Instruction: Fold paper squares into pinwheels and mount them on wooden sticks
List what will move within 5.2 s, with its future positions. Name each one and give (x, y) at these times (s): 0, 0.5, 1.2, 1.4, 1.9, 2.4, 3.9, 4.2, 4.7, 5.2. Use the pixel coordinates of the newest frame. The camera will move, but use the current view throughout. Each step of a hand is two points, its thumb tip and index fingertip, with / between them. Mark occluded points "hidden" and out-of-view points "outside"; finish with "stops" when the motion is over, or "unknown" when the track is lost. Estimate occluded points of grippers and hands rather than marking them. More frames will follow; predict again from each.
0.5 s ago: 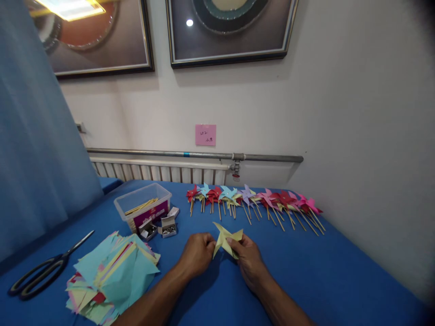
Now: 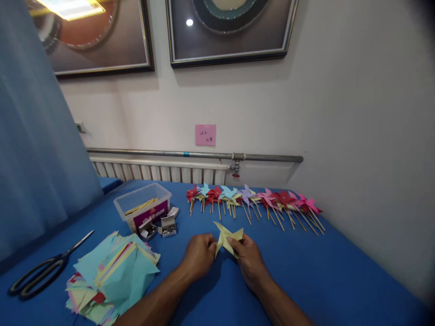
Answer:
yellow paper pinwheel on a wooden stick: (227, 238) (227, 238) (228, 238) (226, 238) (204, 216) (200, 214) (262, 194) stops
left hand: (213, 243)/(216, 252) (214, 246)/(217, 255) (217, 252)/(216, 259) (219, 251)/(214, 255) (208, 232)/(205, 234) (206, 228)/(202, 232) (217, 242)/(216, 248) (199, 225)/(199, 232) (197, 234)/(197, 239) (190, 241)/(191, 244)
right hand: (226, 237)/(228, 232) (227, 236)/(228, 232) (227, 236)/(228, 230) (230, 232)/(232, 233) (210, 257)/(213, 267) (212, 261)/(213, 269) (269, 218)/(271, 222) (245, 219)/(248, 228) (216, 251)/(221, 265) (215, 250)/(223, 265)

